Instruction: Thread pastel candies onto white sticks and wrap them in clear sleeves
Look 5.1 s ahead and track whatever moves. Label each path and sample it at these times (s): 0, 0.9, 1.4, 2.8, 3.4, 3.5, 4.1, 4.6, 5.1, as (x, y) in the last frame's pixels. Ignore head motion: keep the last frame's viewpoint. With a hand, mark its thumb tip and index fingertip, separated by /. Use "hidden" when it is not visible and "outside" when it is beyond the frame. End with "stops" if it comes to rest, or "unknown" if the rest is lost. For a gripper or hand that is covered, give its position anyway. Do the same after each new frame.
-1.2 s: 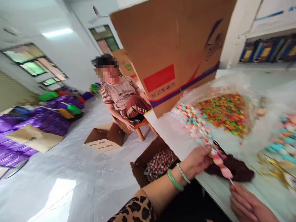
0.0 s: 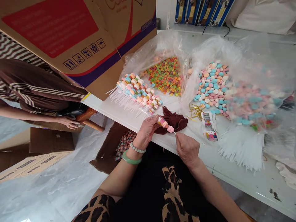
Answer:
clear printed candy sleeve: (155, 117) (159, 117) (156, 118) (152, 117) (154, 117) (156, 117) (159, 117) (162, 116) (162, 121)
left hand: (159, 115)/(160, 118) (164, 118)/(167, 121) (160, 117)/(161, 121) (154, 115)/(154, 115) (154, 115)/(156, 114) (156, 117)/(158, 116) (161, 119)/(163, 121) (167, 121)/(170, 124) (164, 119)/(167, 119)
right hand: (178, 137)/(176, 140) (174, 135)/(174, 137) (177, 135)/(175, 137) (177, 139)/(173, 137) (172, 139)/(173, 140) (172, 139)/(173, 140) (174, 135)/(173, 137) stops

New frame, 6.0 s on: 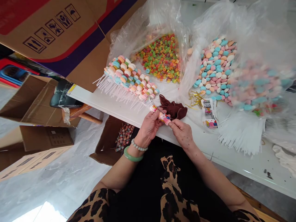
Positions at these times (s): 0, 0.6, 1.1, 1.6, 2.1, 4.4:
pink and orange candy skewer: (160, 115) (160, 114) (162, 113) (163, 113) (160, 111) (144, 124)
clear printed candy sleeve: (159, 113) (158, 113) (160, 112) (162, 112) (159, 110) (141, 123)
left hand: (160, 109)/(162, 110) (161, 110)/(162, 110) (169, 117)/(167, 115) (170, 119)/(168, 117) (168, 116)/(166, 120) (158, 125)/(162, 124)
right hand: (169, 123)/(169, 128) (171, 124)/(170, 128) (171, 123)/(169, 125) (173, 122)/(169, 123) (169, 121)/(166, 124) (157, 131)/(155, 135)

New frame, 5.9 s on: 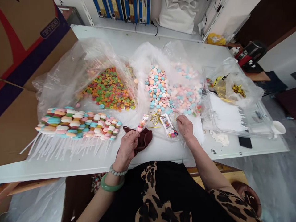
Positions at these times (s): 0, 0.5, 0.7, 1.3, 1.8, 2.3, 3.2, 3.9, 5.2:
pink and orange candy skewer: (142, 125) (147, 127) (145, 127) (145, 130) (147, 177) (134, 136) hidden hidden hidden
clear printed candy sleeve: (143, 123) (148, 124) (146, 124) (147, 127) (150, 180) (136, 135) hidden hidden hidden
gold twist tie: hidden hidden hidden (137, 133) (135, 166) (121, 144) hidden hidden hidden
clear printed candy sleeve: hidden hidden hidden hidden hidden hidden (168, 125) (174, 125) (125, 137)
left hand: (140, 133)/(137, 138) (146, 132)/(144, 138) (143, 135)/(143, 139) (141, 135)/(140, 142) (132, 170)/(128, 170) (106, 152)/(123, 147) unknown
right hand: (179, 120)/(175, 121) (149, 135)/(147, 137) (146, 136)/(145, 139) (142, 139)/(143, 136) (143, 165)/(138, 160) (124, 143)/(126, 150) (172, 127)/(174, 123) (178, 126)/(178, 127) (133, 141)/(137, 143)

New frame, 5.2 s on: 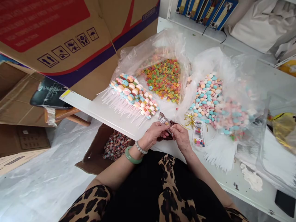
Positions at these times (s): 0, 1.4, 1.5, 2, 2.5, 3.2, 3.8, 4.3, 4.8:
clear printed candy sleeve: (164, 121) (128, 118) (133, 117) (150, 108) (151, 111) (148, 111) (150, 112) (151, 107) (150, 109)
pink and white candy skewer: hidden (161, 111) (168, 115) (172, 124) (170, 128) (159, 123) (159, 120) (160, 116) (159, 117)
left hand: (171, 123)/(168, 128) (130, 116)/(129, 118) (132, 114)/(132, 117) (148, 109)/(150, 112) (153, 111)/(153, 111) (152, 112)/(154, 113) (160, 115)/(157, 118) (158, 115)/(158, 120) (156, 114)/(155, 122)
right hand: (170, 128)/(171, 132) (160, 127)/(161, 128) (168, 132)/(168, 134) (185, 141)/(183, 145) (187, 142)/(183, 141) (173, 137)/(173, 139) (172, 136)/(171, 138) (171, 131)/(171, 132) (171, 129)/(170, 132)

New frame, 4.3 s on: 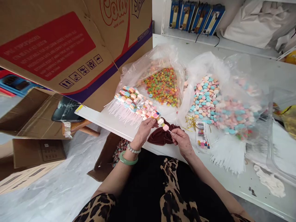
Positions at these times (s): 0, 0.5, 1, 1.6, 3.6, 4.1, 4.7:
left hand: (157, 119)/(158, 124) (155, 119)/(155, 127) (153, 119)/(151, 113) (158, 118)/(158, 119) (158, 117)/(159, 116) (155, 109)/(160, 109) (156, 111)/(156, 109)

